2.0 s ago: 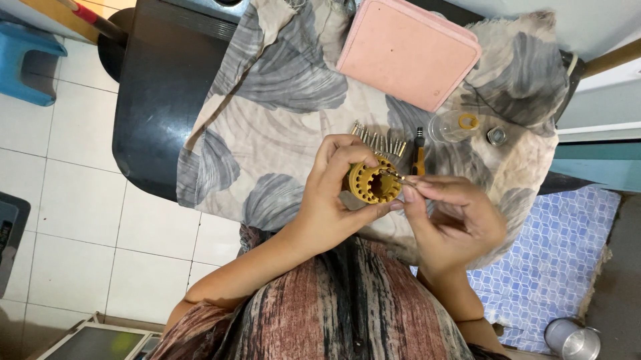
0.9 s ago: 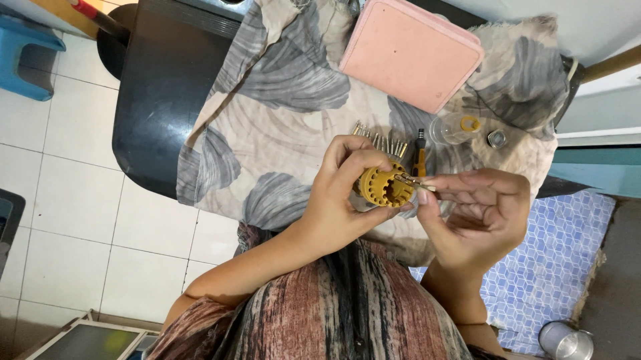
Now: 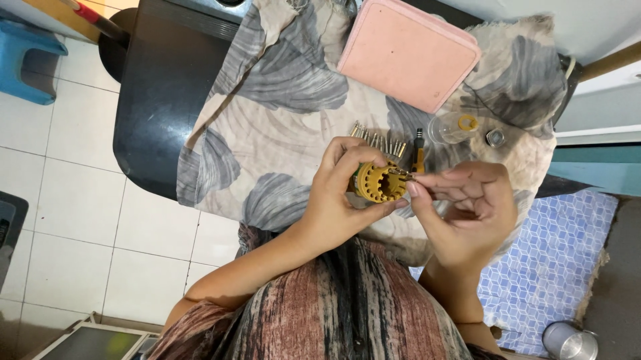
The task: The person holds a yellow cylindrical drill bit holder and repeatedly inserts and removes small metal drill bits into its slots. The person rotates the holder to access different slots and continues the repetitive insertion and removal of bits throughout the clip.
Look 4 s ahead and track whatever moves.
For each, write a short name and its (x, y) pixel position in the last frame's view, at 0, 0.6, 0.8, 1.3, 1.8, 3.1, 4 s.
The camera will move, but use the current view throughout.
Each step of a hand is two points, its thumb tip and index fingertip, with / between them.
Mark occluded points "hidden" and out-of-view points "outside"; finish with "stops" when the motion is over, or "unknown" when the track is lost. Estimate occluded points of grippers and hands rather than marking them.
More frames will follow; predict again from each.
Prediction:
yellow cylindrical bit holder: (380, 182) (382, 183) (383, 185) (383, 185) (380, 182) (358, 163) (371, 169)
small metal bit: (408, 177) (420, 185) (419, 184) (412, 180) (412, 179) hidden hidden
left hand: (401, 204)/(381, 163) (400, 202)/(381, 163) (400, 205)/(384, 164) (397, 204)/(383, 164) (402, 205)/(380, 161) (380, 183)/(357, 144) (395, 197)/(383, 149)
right hand: (417, 183)/(450, 173) (433, 187)/(481, 190) (438, 184)/(484, 187) (418, 186)/(472, 182) (417, 185)/(465, 177) (385, 173)/(393, 157) (425, 175)/(426, 167)

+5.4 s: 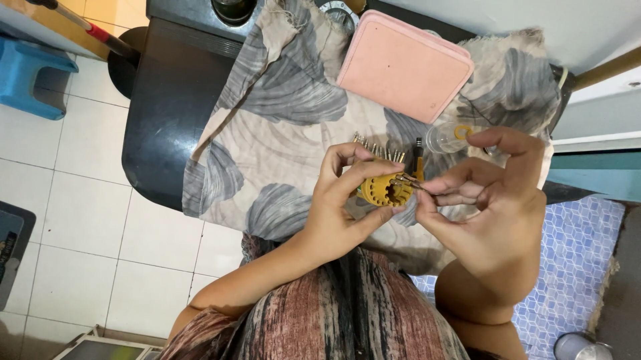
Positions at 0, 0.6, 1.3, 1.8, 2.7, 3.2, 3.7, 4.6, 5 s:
yellow cylindrical bit holder: (386, 189) (382, 187) (382, 189) (379, 187) (381, 186) (381, 188) (378, 189) (372, 180) (344, 165)
small metal bit: (413, 183) (423, 184) (411, 184) (406, 180) (408, 178) (413, 181) (407, 182) (403, 167) hidden
left hand: (394, 211)/(395, 169) (394, 211)/(393, 165) (394, 213)/(391, 169) (396, 213)/(390, 164) (395, 209)/(391, 165) (394, 211)/(391, 167) (394, 213)/(390, 165) (392, 203)/(380, 158) (366, 185)/(351, 144)
right hand: (417, 190)/(479, 138) (437, 184)/(504, 169) (428, 192)/(497, 177) (421, 196)/(463, 166) (424, 184)/(495, 174) (426, 183)/(498, 179) (419, 191)/(489, 179) (434, 168)/(460, 157) (390, 179)/(400, 170)

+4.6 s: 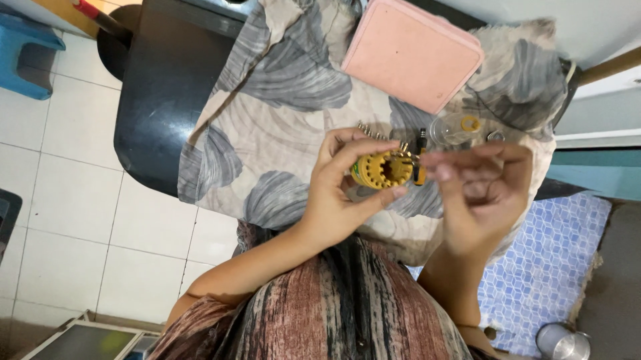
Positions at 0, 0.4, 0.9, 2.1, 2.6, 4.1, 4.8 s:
yellow cylindrical bit holder: (382, 169) (353, 153) (357, 155) (379, 179) (381, 178) (355, 157) (367, 167)
small metal bit: hidden hidden hidden (417, 184) (406, 174) hidden hidden
left hand: (401, 194)/(392, 146) (375, 174)/(361, 131) (376, 176)/(364, 132) (393, 199)/(384, 160) (389, 195)/(385, 161) (377, 174)/(357, 136) (391, 185)/(368, 147)
right hand: (446, 159)/(473, 149) (395, 170)/(406, 160) (384, 174)/(394, 163) (422, 187)/(458, 176) (410, 184)/(466, 150) (390, 172)/(393, 162) (419, 190)/(429, 182)

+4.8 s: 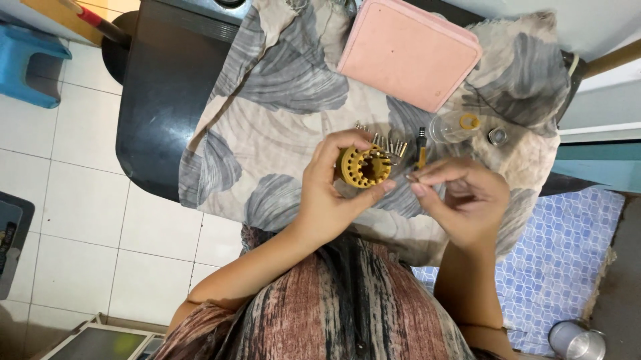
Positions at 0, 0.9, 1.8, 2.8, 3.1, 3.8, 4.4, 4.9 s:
yellow cylindrical bit holder: (365, 167) (383, 173) (383, 179) (356, 161) (361, 163) (375, 171) (376, 175) (380, 179)
small metal bit: (412, 179) (425, 171) (403, 167) hidden hidden hidden hidden hidden
small metal bit: hidden hidden hidden hidden hidden (428, 183) (406, 171) (406, 174)
left hand: (390, 184)/(366, 147) (398, 193)/(390, 147) (398, 199)/(385, 159) (376, 178)/(358, 140) (382, 183)/(366, 142) (391, 190)/(378, 149) (389, 193)/(382, 152) (390, 197)/(384, 161)
right hand: (419, 189)/(428, 181) (440, 170)/(473, 164) (417, 179)/(480, 140) (388, 163)/(387, 153) (390, 163)/(393, 156) (434, 185)/(461, 175) (416, 178)/(484, 148) (405, 181)/(484, 135)

